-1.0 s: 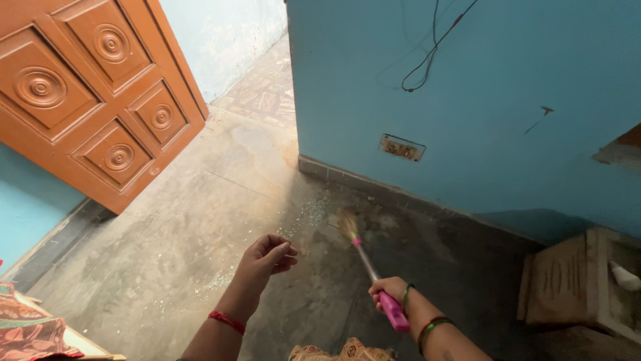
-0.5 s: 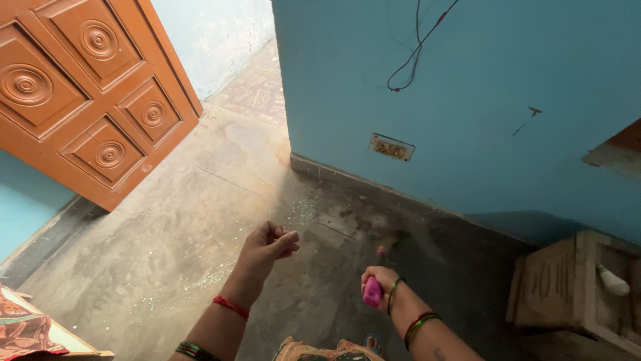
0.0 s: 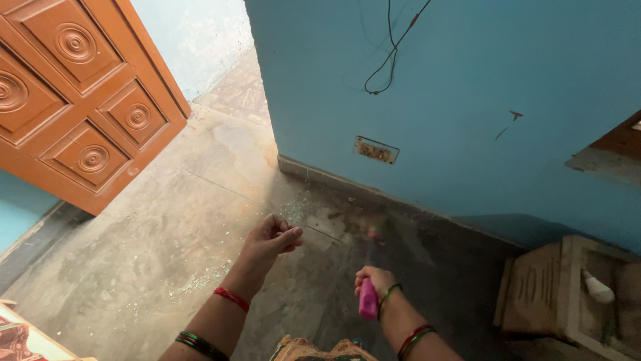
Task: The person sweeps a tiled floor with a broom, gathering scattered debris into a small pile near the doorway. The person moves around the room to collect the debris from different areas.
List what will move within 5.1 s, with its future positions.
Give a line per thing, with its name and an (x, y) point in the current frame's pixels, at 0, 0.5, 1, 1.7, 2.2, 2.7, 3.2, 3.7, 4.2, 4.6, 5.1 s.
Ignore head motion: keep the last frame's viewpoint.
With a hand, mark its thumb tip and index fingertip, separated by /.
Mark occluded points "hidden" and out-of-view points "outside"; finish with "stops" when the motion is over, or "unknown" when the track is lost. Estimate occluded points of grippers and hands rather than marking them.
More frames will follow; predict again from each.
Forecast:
broom with pink grip and metal shaft: (370, 256) (374, 252) (374, 251) (347, 233) (362, 232) (341, 233) (347, 247) (344, 251) (350, 251) (337, 255) (318, 268)
left hand: (295, 230)/(285, 233) (293, 231)/(277, 238) (290, 221)/(295, 227) (271, 235)/(278, 233) (271, 241)/(278, 239) (244, 249)/(252, 246) (247, 255)/(255, 252) (242, 252)/(250, 248) (229, 259)/(238, 255) (221, 261)/(230, 257) (197, 276)/(207, 273)
right hand: (360, 272)/(361, 277) (365, 272)/(365, 274) (359, 267)/(361, 269) (358, 270)/(361, 260) (346, 239)/(348, 241) (353, 265)/(355, 249) (354, 272)/(356, 274) (351, 276)/(354, 274) (354, 278)/(357, 279) (358, 287)/(357, 275) (334, 302)/(339, 284)

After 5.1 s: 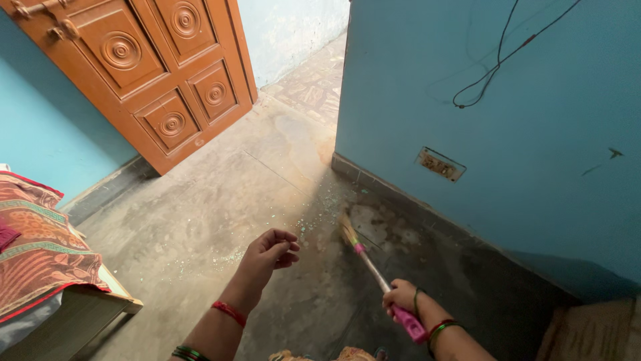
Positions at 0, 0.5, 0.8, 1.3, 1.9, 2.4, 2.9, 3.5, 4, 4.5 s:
broom with pink grip and metal shaft: (372, 268) (375, 277) (366, 268) (352, 281) (350, 288) (361, 284) (371, 248) (379, 229) (386, 218) (391, 215)
left hand: (286, 242)/(294, 242) (281, 245)/(288, 244) (277, 244)/(286, 243) (270, 249)/(278, 248) (270, 246)/(278, 245) (263, 244)/(272, 242) (275, 223)/(283, 226) (321, 205)/(326, 209) (309, 219)/(316, 223) (332, 208)/(337, 212)
right hand: (385, 304)/(389, 289) (376, 307)/(380, 308) (381, 309)/(382, 297) (366, 317)/(368, 308) (363, 324)/(366, 316) (365, 314)/(371, 307) (372, 270)/(372, 272) (379, 244)/(380, 246) (371, 225)/(372, 226) (407, 244)/(405, 232)

